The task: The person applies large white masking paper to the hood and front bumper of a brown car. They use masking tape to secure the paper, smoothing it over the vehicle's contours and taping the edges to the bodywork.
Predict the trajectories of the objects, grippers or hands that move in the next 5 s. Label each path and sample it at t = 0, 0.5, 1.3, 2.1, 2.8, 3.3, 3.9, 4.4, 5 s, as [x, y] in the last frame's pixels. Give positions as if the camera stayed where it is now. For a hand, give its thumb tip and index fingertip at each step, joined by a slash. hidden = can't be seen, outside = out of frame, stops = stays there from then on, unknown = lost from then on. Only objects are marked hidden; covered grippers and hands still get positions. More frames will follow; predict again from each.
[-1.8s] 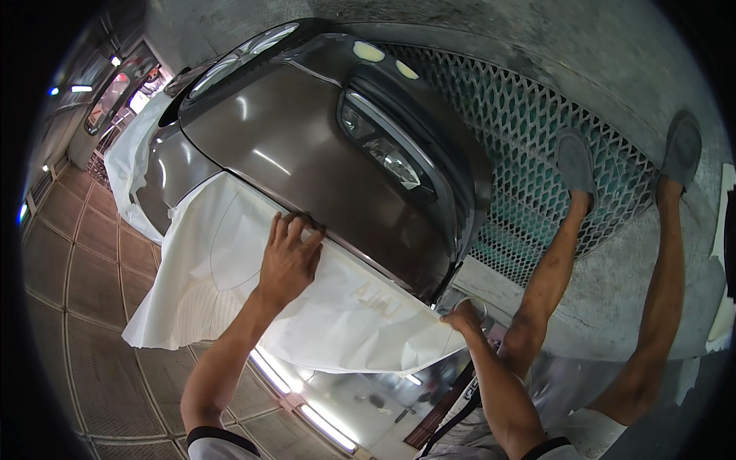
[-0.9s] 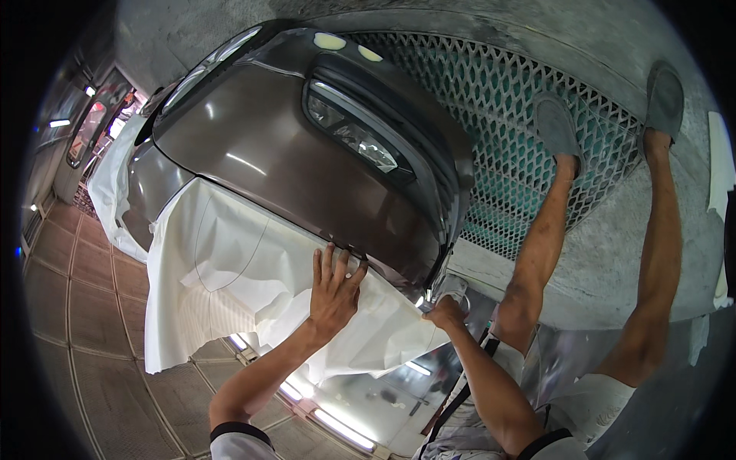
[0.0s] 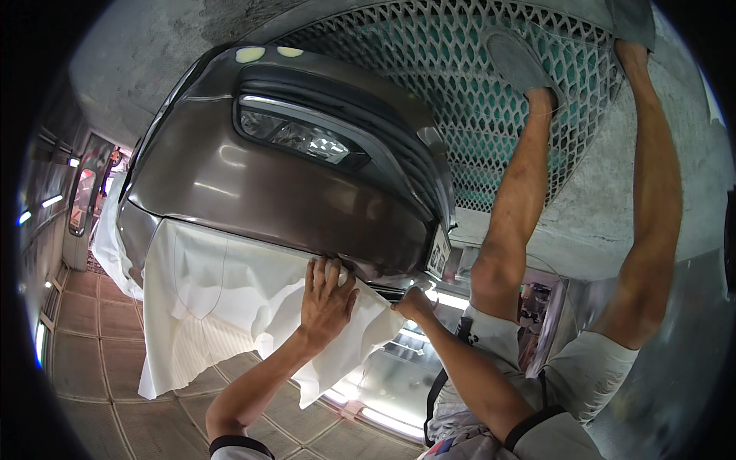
white masking paper sheet with ribbed stains: [253, 293] [248, 294] [258, 267] [160, 459] [158, 349] [165, 332] [170, 339] [179, 341] [179, 343]
roll of masking tape: hidden hidden [548, 223] hidden hidden [135, 226] [134, 248] [134, 243] [129, 246]
left hand: [354, 292]/[352, 273] [377, 329]/[370, 299] [395, 298]/[396, 285] [139, 400]/[135, 404] [173, 342]/[181, 339] [152, 254]/[156, 260] [158, 267]/[162, 268] [165, 263]/[170, 259] [165, 258]/[167, 253]
right hand: [389, 308]/[406, 300] [385, 309]/[404, 297] [518, 204]/[517, 186] unknown

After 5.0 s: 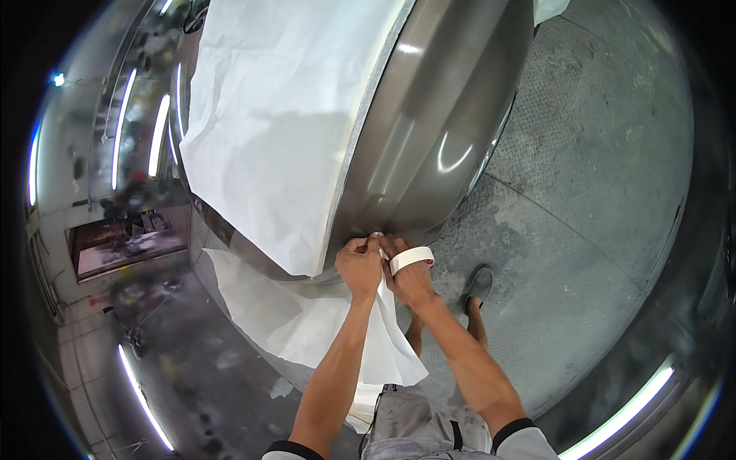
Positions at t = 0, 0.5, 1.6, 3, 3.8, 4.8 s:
white masking paper sheet with ribbed stains: [322, 319] [324, 317] [319, 321] [299, 327] [303, 318] [289, 319]
roll of masking tape: [412, 260] [418, 254] [442, 268] [398, 255] [413, 289] [390, 253]
left hand: [372, 235]/[372, 242] [374, 237]/[378, 241] [419, 412]/[380, 354] [363, 362]/[356, 339] [335, 339]/[351, 334] [350, 314]/[345, 300]
right hand: [385, 261]/[380, 233] [390, 257]/[381, 234] [415, 267]/[404, 252] [382, 279]/[376, 276] [395, 288]/[368, 283] [375, 273]/[377, 270]

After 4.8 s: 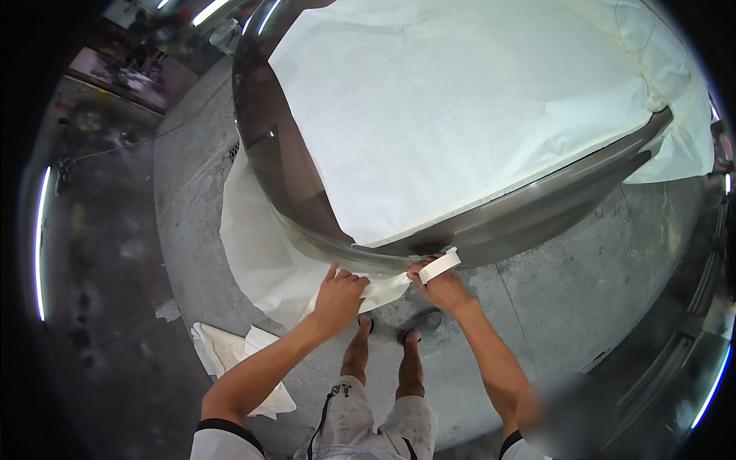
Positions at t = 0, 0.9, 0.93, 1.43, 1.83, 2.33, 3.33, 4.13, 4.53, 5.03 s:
white masking paper sheet with ribbed stains: [290, 267] [301, 261] [301, 261] [290, 259] [285, 259] [294, 264] [304, 232] [293, 223] [285, 221] [276, 222]
roll of masking tape: [439, 267] [412, 292] [409, 290] [406, 288] [403, 288] [412, 287] [414, 285] [405, 275] [404, 282] [393, 276]
left hand: [366, 299]/[367, 283] [340, 244]/[332, 249] [341, 243]/[332, 248] [342, 236]/[334, 242] [338, 236]/[333, 237] [392, 332]/[389, 318] [380, 236]/[358, 233] [347, 263]/[350, 238] [333, 239]/[321, 238] [340, 245]/[344, 221]
right hand: [413, 275]/[416, 273] [390, 281]/[386, 264] [389, 279]/[385, 261] [391, 275]/[377, 253] [390, 272]/[379, 251] [398, 271]/[385, 252] [396, 273]/[392, 258] [374, 263]/[373, 262] [368, 270]/[371, 265] [362, 263]/[365, 259]

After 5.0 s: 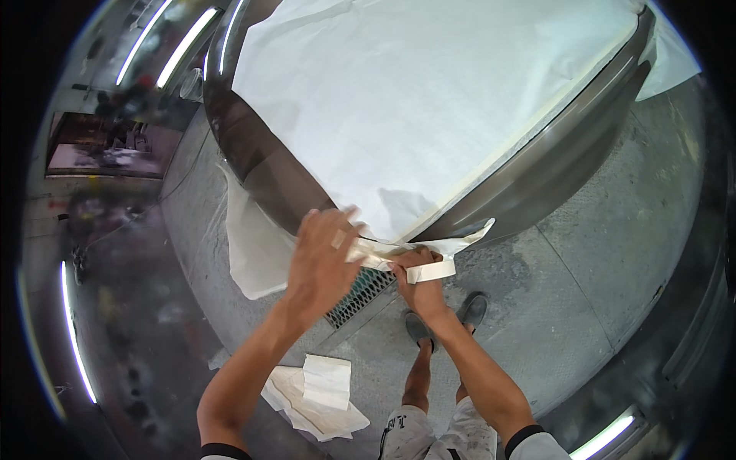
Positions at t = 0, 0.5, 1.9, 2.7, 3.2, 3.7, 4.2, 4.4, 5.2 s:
white masking paper sheet with ribbed stains: [287, 251] [293, 249] [308, 211] [319, 206] [324, 201] [323, 203] [334, 206] [338, 195] [354, 198]
roll of masking tape: [430, 270] [421, 281] [418, 267] [421, 268] [421, 268] [421, 276] [430, 289] [427, 277] [465, 267]
left hand: [362, 254]/[357, 227] [355, 230]/[352, 223] [350, 230]/[308, 201] [336, 196]/[322, 198] [338, 193]/[326, 193] [350, 197]/[330, 200] [389, 227]/[338, 201] [391, 238]/[332, 196] [386, 217]/[322, 186]
right hand: [394, 266]/[396, 261] [394, 264]/[390, 250] [406, 261]/[384, 229] [405, 256]/[390, 227] [408, 255]/[392, 227] [402, 263]/[392, 238] [401, 273]/[406, 254] [395, 262]/[402, 239] [437, 253]/[469, 227]

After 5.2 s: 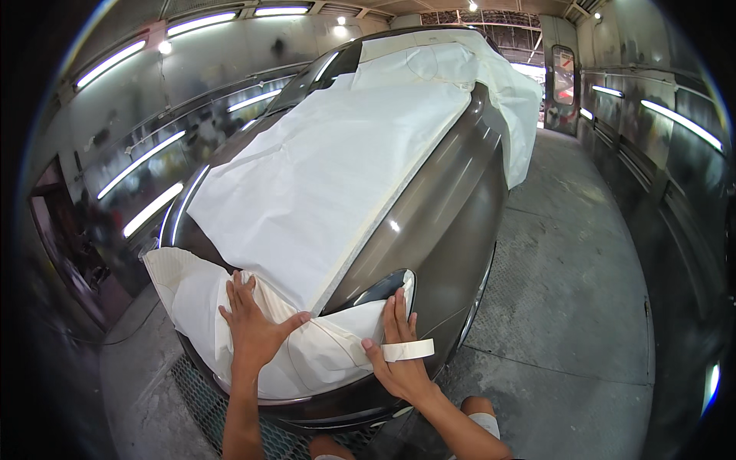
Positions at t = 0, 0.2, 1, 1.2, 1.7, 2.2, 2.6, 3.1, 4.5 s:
white masking paper sheet with ribbed stains: [276, 331] [277, 331] [269, 325] [260, 321] [255, 321] [255, 321] [255, 321] [255, 321] [265, 325]
roll of masking tape: [407, 350] [401, 348] [408, 333] [309, 297] [271, 292] [336, 359] [378, 372] [368, 367] [394, 370]
left hand: [303, 317]/[239, 275] [304, 318]/[242, 278] [307, 311]/[248, 276] [292, 297]/[252, 273] [256, 300]/[251, 282] [237, 294]/[237, 292] [240, 282]/[240, 283] [248, 265]/[244, 265] [308, 305]/[269, 277]
right hand: [366, 340]/[393, 299] [360, 337]/[389, 297] [379, 354]/[392, 338] [305, 335]/[319, 319] [277, 324]/[287, 317] [325, 382]/[344, 373] [374, 375]/[381, 376] [364, 365]/[366, 367] [386, 362]/[391, 369]

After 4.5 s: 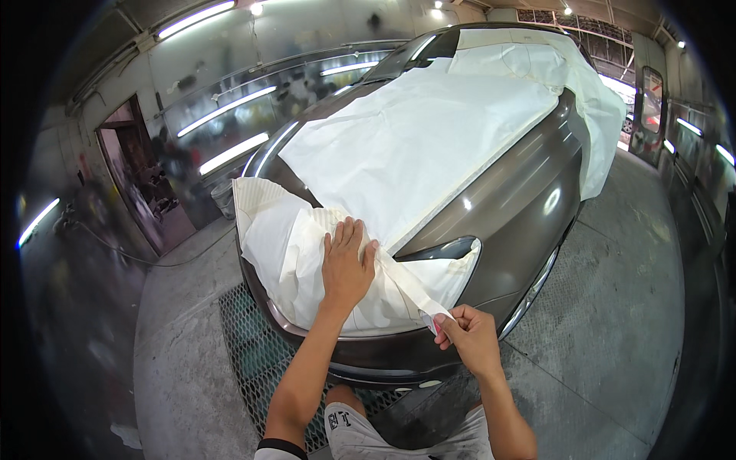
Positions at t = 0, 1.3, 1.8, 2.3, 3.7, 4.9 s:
white masking paper sheet with ribbed stains: [333, 267] [337, 269] [337, 279] [341, 270] [332, 267] [318, 312]
roll of masking tape: [443, 325] [436, 314] [436, 316] [518, 343] hidden hidden
left hand: [382, 252]/[353, 221] [409, 281]/[360, 229] [426, 290]/[368, 242] [425, 295]/[374, 239] [372, 245]/[347, 217] outside
right hand: [439, 315]/[440, 324] [431, 309]/[437, 322] [410, 325]/[423, 329] [509, 352]/[508, 360] [494, 408]/[498, 406] outside

